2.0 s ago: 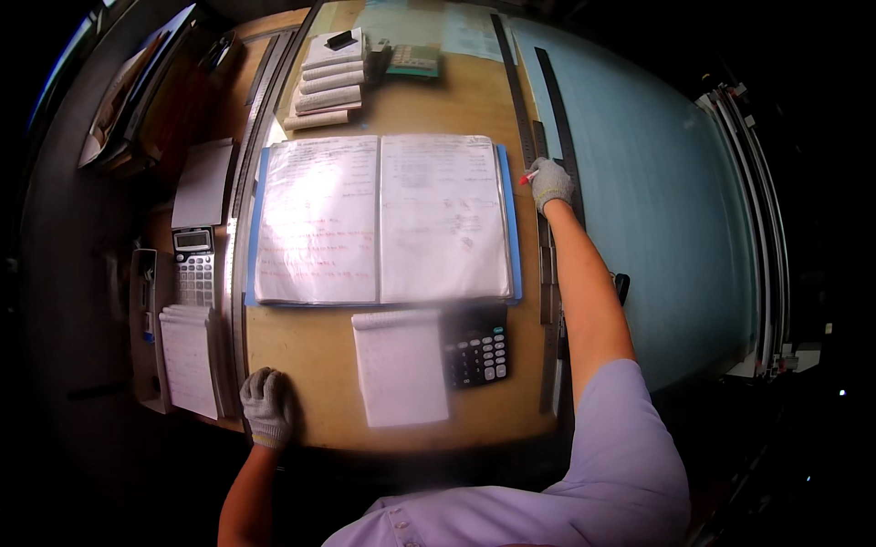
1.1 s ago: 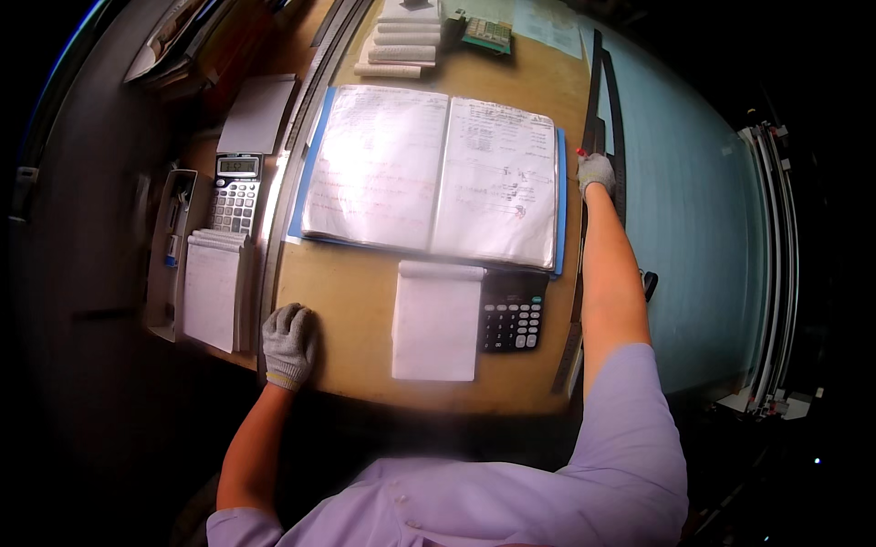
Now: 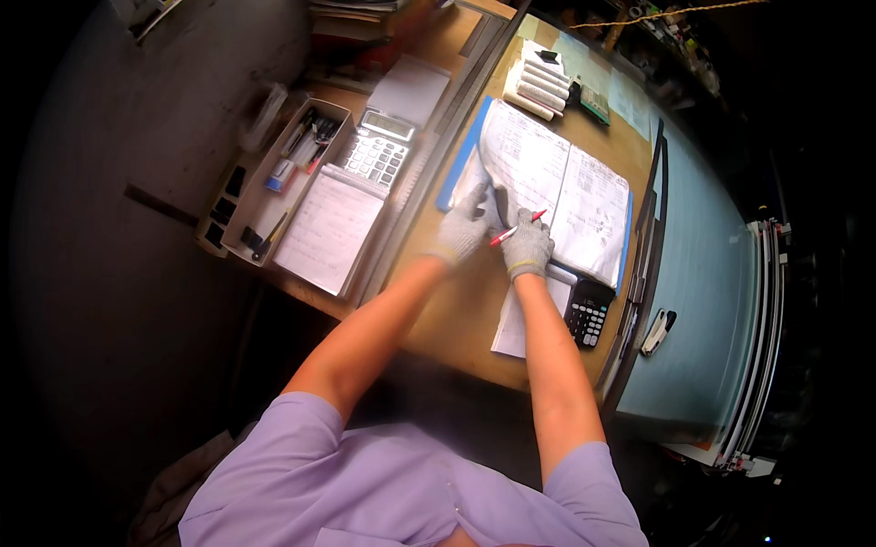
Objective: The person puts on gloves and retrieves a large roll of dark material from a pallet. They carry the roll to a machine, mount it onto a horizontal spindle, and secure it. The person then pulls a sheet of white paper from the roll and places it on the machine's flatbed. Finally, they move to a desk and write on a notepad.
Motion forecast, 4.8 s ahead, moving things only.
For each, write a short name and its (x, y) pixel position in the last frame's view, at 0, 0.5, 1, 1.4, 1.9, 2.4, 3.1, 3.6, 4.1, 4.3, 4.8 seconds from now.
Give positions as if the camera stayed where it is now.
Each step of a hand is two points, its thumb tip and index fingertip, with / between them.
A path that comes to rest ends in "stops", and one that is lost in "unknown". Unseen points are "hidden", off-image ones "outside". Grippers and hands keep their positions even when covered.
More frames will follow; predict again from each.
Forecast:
red pen: (517, 227) (573, 242) (624, 242) (549, 214) (575, 275) (626, 325) (612, 268) (625, 278) (576, 344) (565, 343) (580, 351)
blue folder with pages: (554, 191) (586, 185) (619, 182) (575, 201) (554, 198) hidden hidden hidden hidden hidden hidden
blue folder with pages: hidden (506, 171) (525, 154) (497, 45) (596, 94) (557, 198) (552, 200) stops
small white notepad: (528, 315) (528, 315) (528, 315) (528, 315) (528, 315) (528, 315) (528, 315) (528, 315) (520, 313) (506, 309) (513, 302)
black calculator: (589, 313) (589, 313) (589, 313) (589, 313) (589, 313) (589, 313) (589, 313) (589, 313) (577, 321) (569, 318) (569, 315)
left hand: (489, 218)/(484, 185) (442, 182)/(431, 177) (508, 169)/(507, 172) (369, 17)/outside (476, 34)/(493, 21) (483, 194)/(482, 193) (450, 187)/(421, 170) (457, 210)/(426, 179) (496, 364)/(519, 333) (474, 359)/(498, 330) (453, 328)/(463, 291)
right hand: (502, 233)/(523, 215) (565, 216)/(565, 229) (621, 212)/(622, 218) (549, 212)/(553, 199) (568, 264)/(570, 258) (618, 314)/(627, 307) (604, 266)/(612, 260) (614, 272)/(623, 268) (565, 336)/(583, 326) (554, 335)/(574, 326) (574, 343)/(594, 337)

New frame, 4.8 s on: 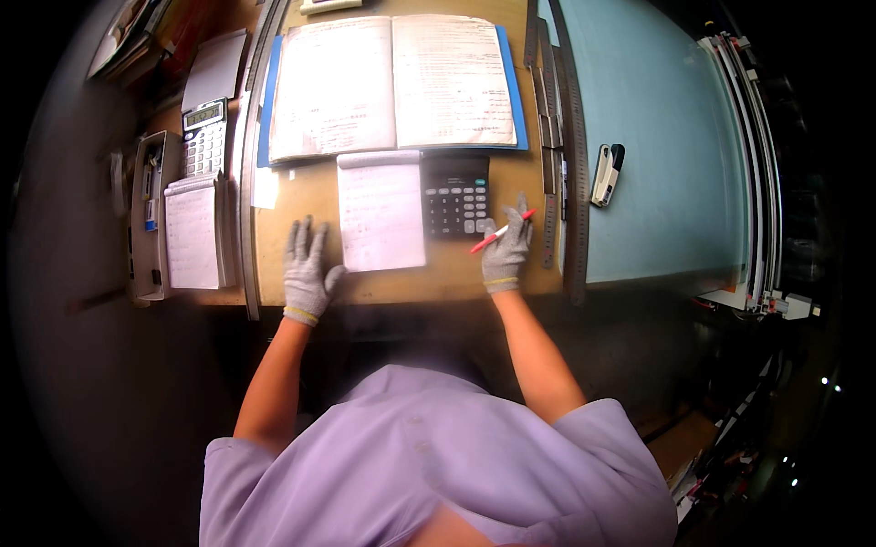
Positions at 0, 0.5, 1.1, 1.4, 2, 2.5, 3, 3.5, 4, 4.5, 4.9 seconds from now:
red pen: (501, 231) (551, 221) (519, 277) (523, 264) (527, 262) stops
left hand: (338, 263)/(323, 224) (300, 261)/(284, 227) (303, 247)/(291, 214) (301, 239)/(286, 208) (297, 236)/(282, 207) stops
right hand: (491, 224)/(511, 209) (539, 217)/(556, 205) (514, 260)/(522, 266) (519, 248)/(527, 260) (524, 248)/(531, 258) stops

